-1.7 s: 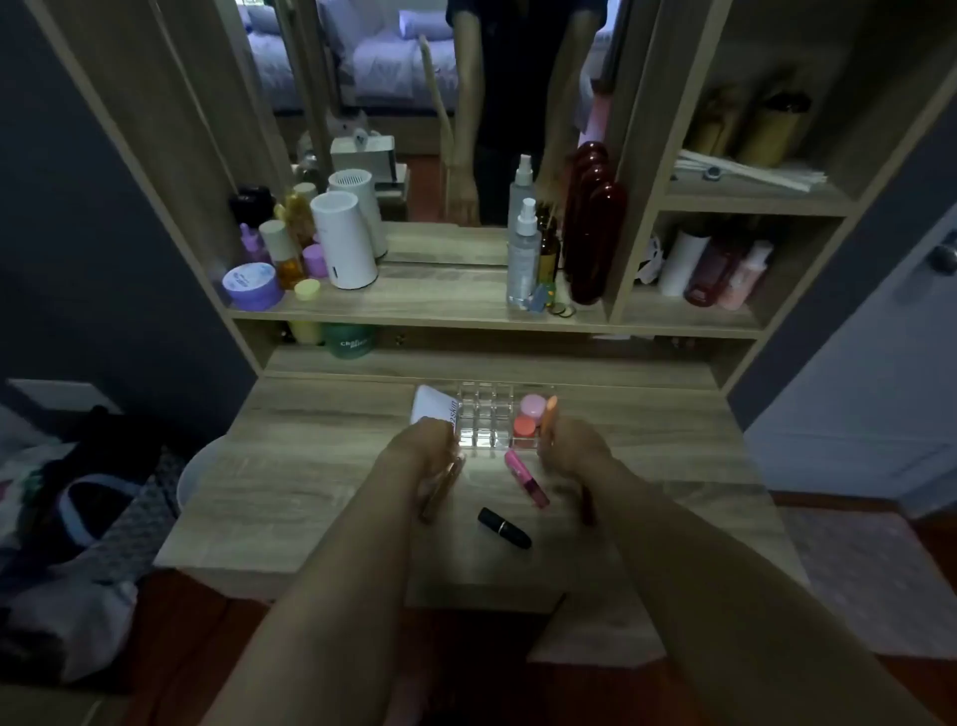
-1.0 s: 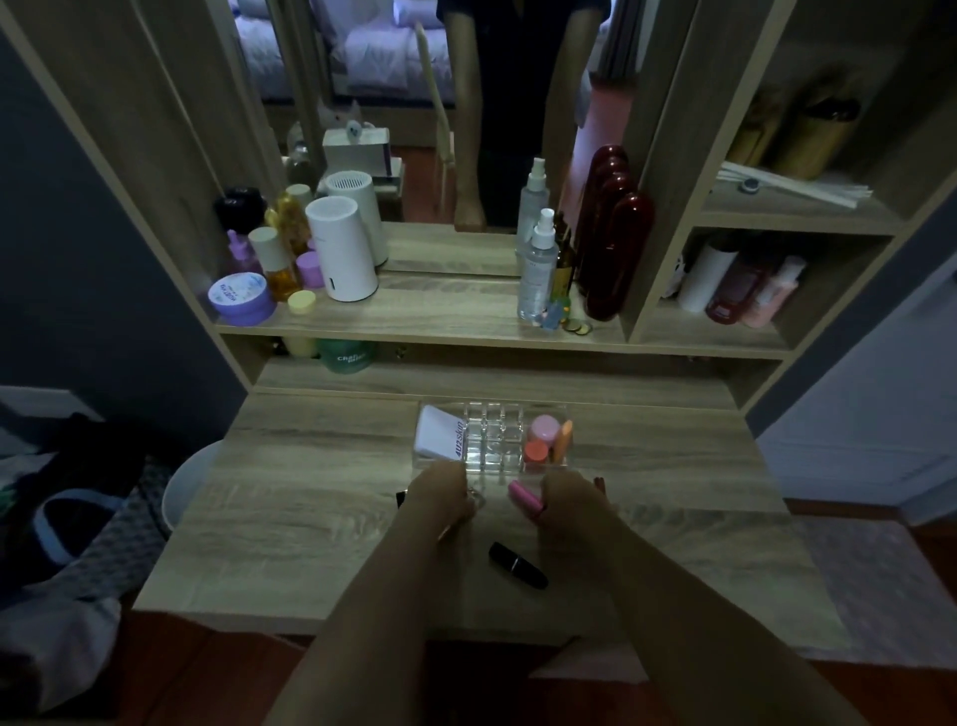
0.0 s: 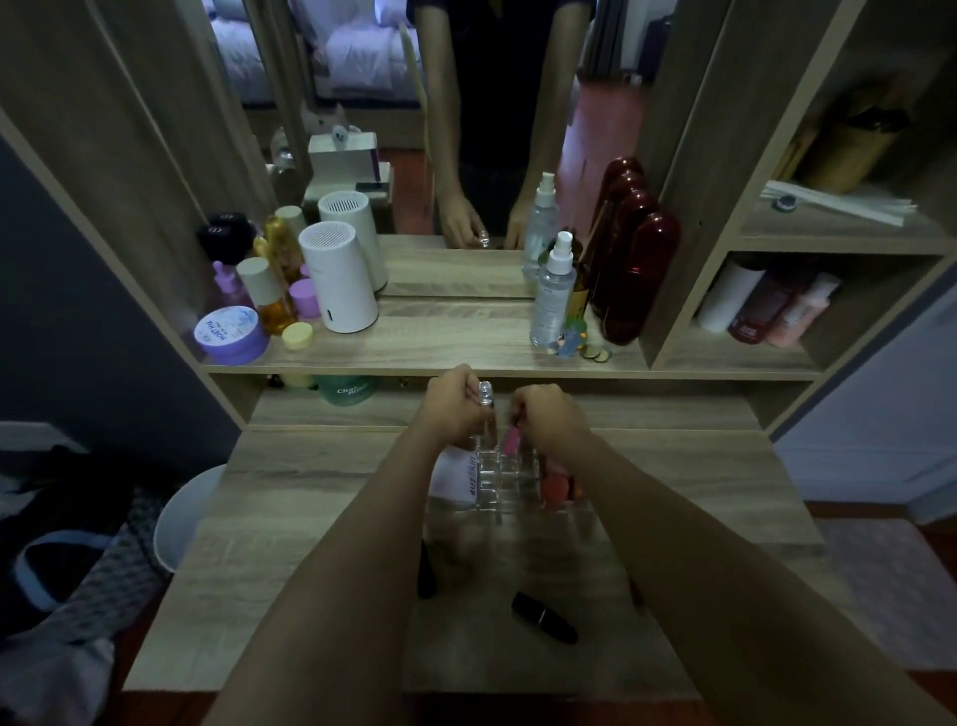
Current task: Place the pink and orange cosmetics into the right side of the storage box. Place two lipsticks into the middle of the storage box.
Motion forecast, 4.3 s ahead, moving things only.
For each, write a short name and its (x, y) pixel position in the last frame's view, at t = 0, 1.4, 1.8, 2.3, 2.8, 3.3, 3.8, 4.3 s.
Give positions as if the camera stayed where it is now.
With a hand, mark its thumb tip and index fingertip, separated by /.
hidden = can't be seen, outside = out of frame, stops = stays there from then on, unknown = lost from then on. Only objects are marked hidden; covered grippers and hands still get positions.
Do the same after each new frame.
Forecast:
silver-capped lip gloss tube: (487, 413) (488, 432) stops
slim reddish-brown lipstick: (636, 590) (636, 590) (635, 568) (630, 417) (541, 419) (531, 430) stops
square black lipstick: (426, 570) (426, 570) (426, 570) (426, 570) (426, 570) (412, 573) (414, 569) (457, 537)
left hand: (484, 410)/(479, 398) (468, 453)/(465, 431) (442, 505)/(448, 516) (443, 532)/(439, 546) (430, 539)/(427, 546) (418, 532)/(400, 526) (424, 551)/(410, 536) (457, 513)/(475, 504)
right hand: (526, 420)/(514, 418) (647, 508)/(649, 515) (626, 569)/(636, 568) (617, 426)/(623, 394) (542, 420)/(546, 393) (536, 438)/(533, 420) (552, 440)/(539, 400) (543, 586)/(542, 553)

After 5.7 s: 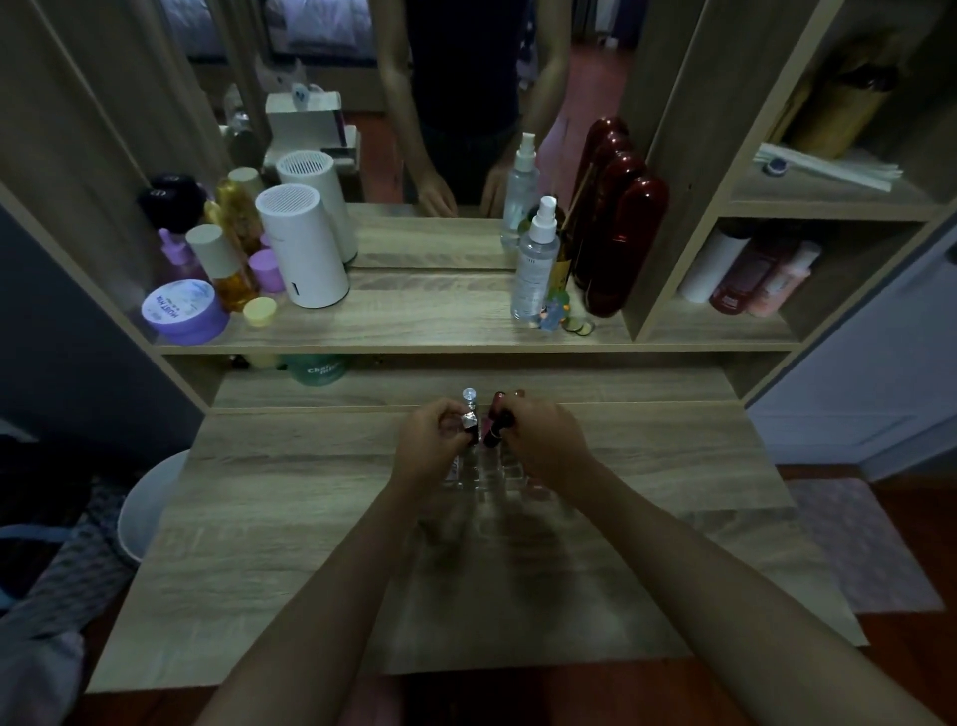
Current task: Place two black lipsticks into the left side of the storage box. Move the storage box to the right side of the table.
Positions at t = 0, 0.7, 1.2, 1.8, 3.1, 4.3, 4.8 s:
slim reddish-brown lipstick: (519, 397) (519, 397) (519, 397) hidden (513, 418) stops
left hand: (466, 438)/(464, 415) (467, 437)/(472, 418) (466, 446)/(469, 431) (463, 416)/(459, 391) (465, 410)/(466, 395) (397, 459)/(406, 450) (401, 455)/(405, 460)
right hand: (505, 421)/(499, 411) (502, 428)/(493, 421) (493, 444)/(485, 430) (492, 397)/(494, 384) (519, 393)/(510, 392) (583, 452)/(584, 472) (581, 458)/(579, 475)

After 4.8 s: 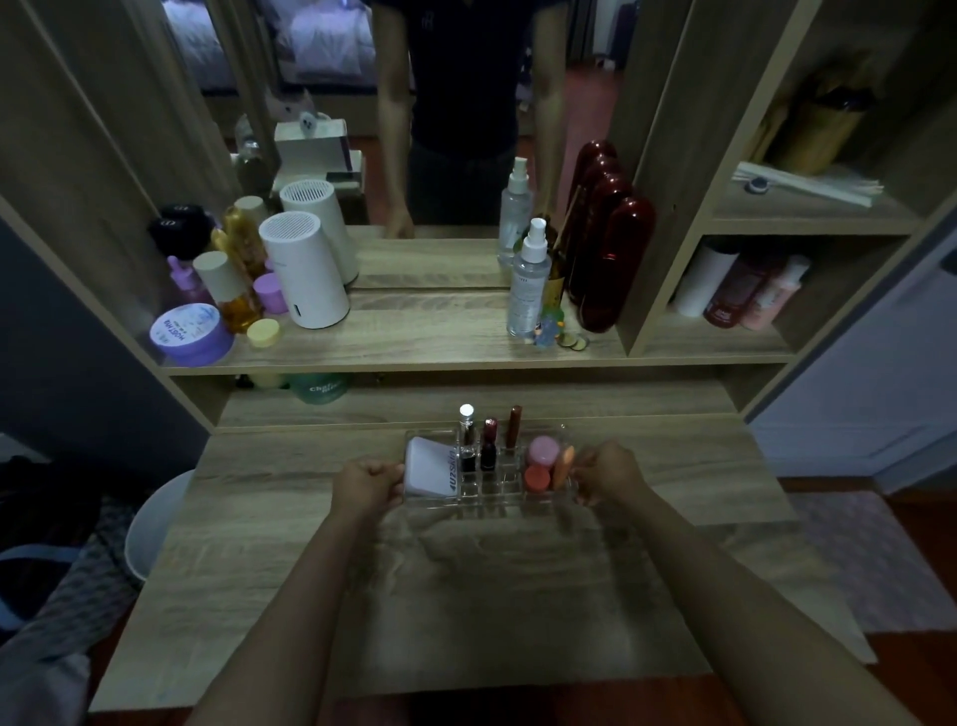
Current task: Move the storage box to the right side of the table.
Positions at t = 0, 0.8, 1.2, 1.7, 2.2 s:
clear plastic storage box: (487, 469) (537, 468) (596, 462) (673, 460) (699, 462)
pink lip gloss tube: (489, 434) (540, 431) (596, 428) (673, 428) (695, 429)
silver-capped lip gloss tube: (467, 425) (513, 423) (567, 419) (636, 421) (657, 422)
slim reddish-brown lipstick: (513, 428) (559, 427) (610, 424) (677, 426) (700, 426)
square black lipstick: (468, 458) (516, 457) (571, 452) (643, 452) (666, 453)
rounded black lipstick: (487, 457) (537, 455) (592, 450) (663, 450) (688, 452)
left hand: (401, 472)/(405, 476) (450, 473)/(453, 478) (504, 468)/(505, 468) (572, 467)/(569, 467) (598, 467)/(596, 469)
right hand: (579, 473)/(577, 489) (624, 464)/(621, 476) (676, 457)/(675, 472) (747, 462)/(747, 474) (769, 468)/(767, 478)

